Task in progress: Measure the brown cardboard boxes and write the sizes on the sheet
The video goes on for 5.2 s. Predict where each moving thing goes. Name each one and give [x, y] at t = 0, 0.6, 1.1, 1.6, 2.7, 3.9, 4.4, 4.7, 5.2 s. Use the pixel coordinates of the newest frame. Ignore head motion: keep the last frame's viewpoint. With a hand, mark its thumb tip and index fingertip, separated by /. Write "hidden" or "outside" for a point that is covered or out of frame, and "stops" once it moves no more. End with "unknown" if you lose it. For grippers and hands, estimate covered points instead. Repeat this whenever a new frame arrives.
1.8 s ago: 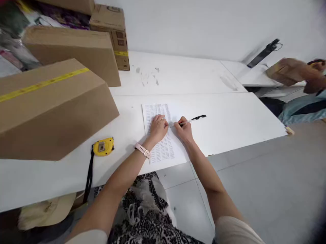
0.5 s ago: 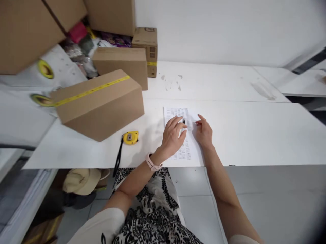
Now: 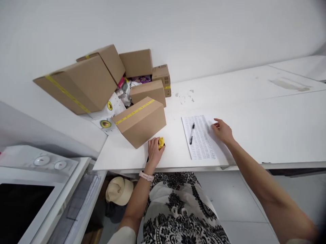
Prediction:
yellow tape measure: [161, 143] [123, 152] [122, 150] [145, 149] [119, 138] [119, 140] [154, 191] [169, 162] [164, 167]
brown cardboard box with yellow tape: [141, 121] [142, 123] [159, 136] [155, 139] stops
left hand: [164, 147]/[161, 139] [124, 152]/[116, 145] [118, 149]/[123, 141] [152, 154]/[152, 145] [122, 132]/[124, 135] [122, 135]/[125, 136] [154, 184]/[163, 172] [166, 149]/[167, 148] [159, 154]/[164, 151]
right hand: [212, 126]/[212, 120] [168, 110]/[164, 113] [181, 122]/[181, 119] [156, 142]/[161, 151] [183, 120]/[189, 127] [179, 121]/[187, 128] [154, 122]/[165, 122] [149, 117]/[159, 116] [150, 116]/[157, 116]

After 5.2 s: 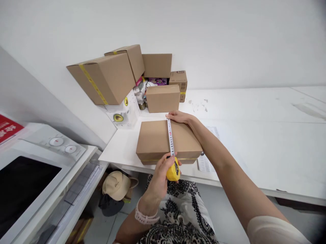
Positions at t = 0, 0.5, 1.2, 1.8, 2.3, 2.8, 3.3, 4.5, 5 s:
yellow tape measure: [173, 170] [173, 175] [172, 172] [133, 173] [116, 158] [149, 197] [156, 188] [160, 192] [160, 191]
brown cardboard box with yellow tape: [168, 142] [168, 142] [168, 142] [168, 142] [168, 140] [162, 147] stops
left hand: [175, 156]/[177, 155] [175, 163]/[175, 157] [171, 158]/[174, 157] [133, 169]/[126, 163] [108, 155]/[117, 148] [145, 186]/[153, 177] [159, 172]/[162, 174] [160, 176]/[166, 164] [160, 175]/[165, 165]
right hand: [165, 117]/[172, 118] [166, 120]/[171, 118] [166, 120]/[171, 119] [205, 117]/[200, 120] [199, 152]/[203, 134] [184, 159]/[185, 142] [174, 127]/[167, 123] [164, 122]/[163, 129] [164, 123]/[164, 129]

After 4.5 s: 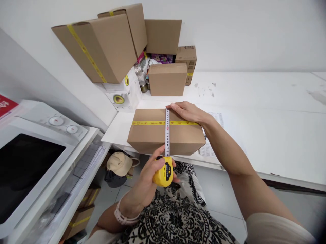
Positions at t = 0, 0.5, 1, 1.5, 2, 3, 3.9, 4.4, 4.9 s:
black and clear pen: [210, 133] [210, 133] [210, 133] [210, 133] [210, 133] [236, 120] [255, 132] [252, 128] [250, 129]
yellow tape measure: [164, 171] [164, 171] [165, 170] [153, 139] [174, 156] [206, 122] [202, 121] stops
brown cardboard box with yellow tape: [166, 131] [166, 131] [166, 131] [155, 111] [156, 100] stops
left hand: [164, 158]/[169, 147] [164, 157]/[169, 147] [169, 164]/[171, 156] [157, 136]/[152, 130] [175, 161]/[175, 149] [205, 124]/[209, 117] [220, 142]/[224, 135] stops
right hand: [170, 104]/[167, 112] [169, 105]/[168, 113] [186, 104]/[180, 96] [173, 122]/[168, 117] [211, 122]/[199, 121] [238, 118]/[231, 115] [231, 124]/[234, 129] [229, 128]/[234, 131] [228, 128]/[233, 132]

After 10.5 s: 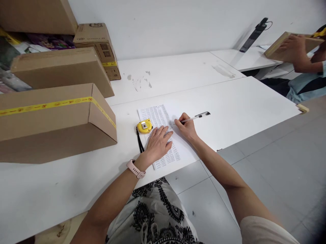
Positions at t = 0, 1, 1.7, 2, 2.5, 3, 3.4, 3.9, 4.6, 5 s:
black and clear pen: [194, 118] [169, 132] stops
yellow tape measure: [145, 127] [153, 176] outside hidden outside outside hidden hidden hidden hidden
brown cardboard box with yellow tape: [57, 123] [57, 123] [57, 123] [57, 123] [58, 122] [51, 154] [27, 202] [27, 202] [27, 202] [42, 203]
left hand: [171, 141]/[172, 133] [150, 163]/[159, 165] outside/[70, 220] outside outside outside unknown
right hand: [175, 121]/[180, 122] [182, 116]/[179, 111] [88, 238]/[112, 210] [153, 139]/[149, 143] [107, 131]/[117, 136] [114, 184]/[121, 184] [156, 141]/[146, 143] [118, 136]/[126, 145] [141, 210]/[148, 207] [122, 184]/[132, 182]

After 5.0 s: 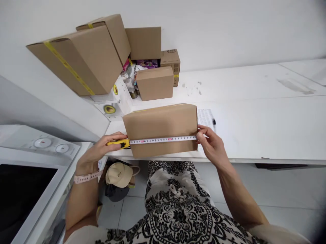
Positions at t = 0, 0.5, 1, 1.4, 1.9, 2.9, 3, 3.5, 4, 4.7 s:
yellow tape measure: [119, 143] [123, 136] [121, 133] [121, 132] [120, 131] [187, 196] [186, 197] [181, 193] [175, 183] [174, 177]
left hand: [122, 144]/[128, 138] [126, 133]/[130, 137] [125, 129]/[130, 132] [125, 130]/[131, 131] [126, 133]/[128, 129] [187, 182]/[174, 152] [188, 184]/[174, 153] [182, 176]/[172, 151] [178, 166]/[174, 152] [178, 167]/[179, 168]
right hand: [196, 133]/[196, 138] [193, 113]/[197, 120] [188, 117]/[195, 125] [187, 118]/[194, 126] [192, 111]/[198, 120] [157, 112]/[165, 111] [158, 114]/[165, 111] [160, 113]/[165, 109] [159, 113]/[166, 111] [190, 112]/[198, 104]

